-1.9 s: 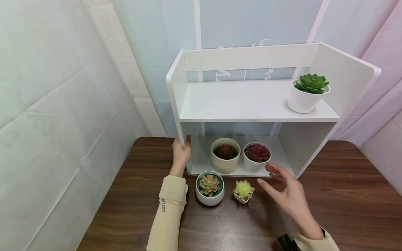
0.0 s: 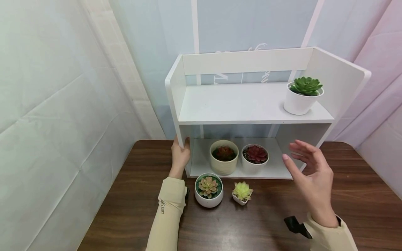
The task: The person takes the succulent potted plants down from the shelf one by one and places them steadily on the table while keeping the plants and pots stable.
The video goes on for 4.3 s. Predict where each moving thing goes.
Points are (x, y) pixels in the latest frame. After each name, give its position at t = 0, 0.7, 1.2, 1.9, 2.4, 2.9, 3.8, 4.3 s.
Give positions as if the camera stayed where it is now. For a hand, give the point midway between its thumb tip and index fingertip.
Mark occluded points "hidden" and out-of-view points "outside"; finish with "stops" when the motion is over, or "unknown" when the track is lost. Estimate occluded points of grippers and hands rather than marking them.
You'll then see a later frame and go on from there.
right hand: (296, 151) (304, 142) (305, 135) (311, 121) (313, 116) (312, 112) (307, 99) (307, 94)

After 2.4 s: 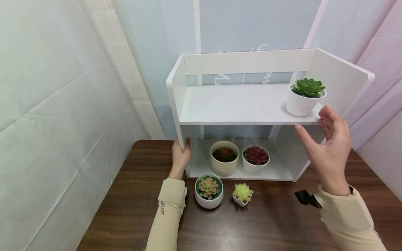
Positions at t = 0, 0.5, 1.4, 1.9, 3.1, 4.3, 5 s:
green succulent in white pot: (305, 98) (305, 98) (305, 98) (305, 98) (307, 98) (322, 107) (318, 125)
right hand: (316, 117) (314, 113) (309, 100) (309, 96) (311, 97) (325, 110) (322, 129)

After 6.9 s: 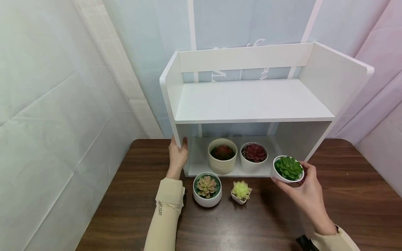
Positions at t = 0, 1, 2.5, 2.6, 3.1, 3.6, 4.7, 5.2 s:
green succulent in white pot: (287, 170) (283, 182) (278, 188) stops
right hand: (293, 173) (290, 185) (285, 191) (285, 191) (285, 191) (285, 192) (285, 191) (287, 187)

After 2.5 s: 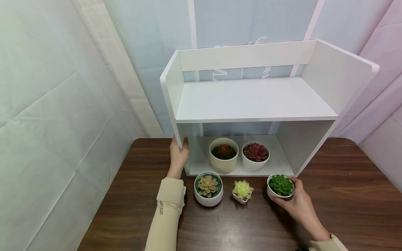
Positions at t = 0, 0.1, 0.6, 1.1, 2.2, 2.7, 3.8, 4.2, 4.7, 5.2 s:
right hand: (287, 191) (287, 191) (287, 191) (287, 191) (286, 191) (289, 186) (256, 168) (246, 164) (237, 158) (229, 153)

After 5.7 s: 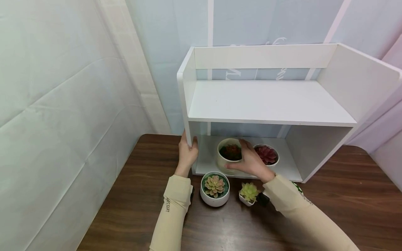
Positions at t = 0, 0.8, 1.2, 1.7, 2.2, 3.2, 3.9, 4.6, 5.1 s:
orange-red succulent in cream pot: (231, 155) (231, 155) (231, 154) (231, 155) (232, 154) (240, 161) (244, 174) (244, 195) (239, 212)
right hand: (237, 152) (234, 151) (234, 150) (234, 149) (236, 148) (244, 155) (247, 168) (246, 191) (240, 208)

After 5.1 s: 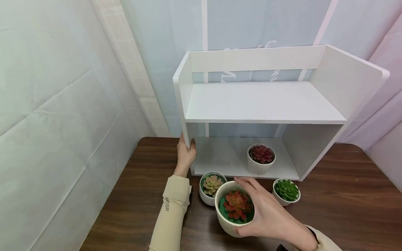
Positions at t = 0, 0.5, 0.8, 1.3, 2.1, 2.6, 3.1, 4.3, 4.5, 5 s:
orange-red succulent in cream pot: (235, 208) (230, 220) (227, 222) stops
right hand: (236, 205) (231, 217) (229, 218) (224, 218) (224, 219) (224, 221) (224, 221) (241, 202) (248, 195) (262, 178)

